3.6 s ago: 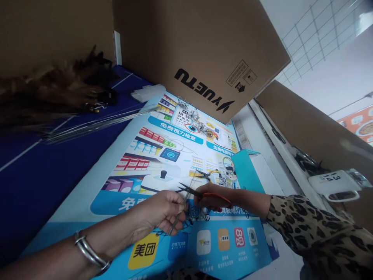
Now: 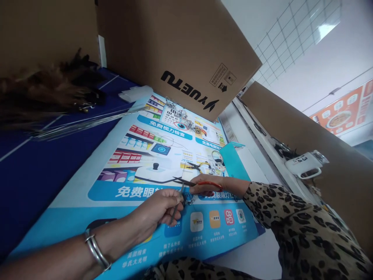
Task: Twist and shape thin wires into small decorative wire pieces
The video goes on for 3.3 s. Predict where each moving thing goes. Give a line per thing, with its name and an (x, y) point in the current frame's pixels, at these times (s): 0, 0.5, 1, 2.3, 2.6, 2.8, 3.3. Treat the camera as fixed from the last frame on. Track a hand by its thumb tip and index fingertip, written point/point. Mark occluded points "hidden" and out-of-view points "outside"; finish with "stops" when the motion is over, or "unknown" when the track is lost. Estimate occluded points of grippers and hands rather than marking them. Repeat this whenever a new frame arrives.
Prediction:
red-handled scissors: (196, 185) (197, 193) (194, 192) hidden (227, 184) (229, 187) (229, 187)
small bundle of thin silver wires: (180, 196) (181, 197) (181, 196) (171, 165) (167, 165) stops
left hand: (183, 201)/(182, 202) (185, 205)/(183, 206) (181, 206)/(182, 204) (178, 164)/(173, 165) unknown

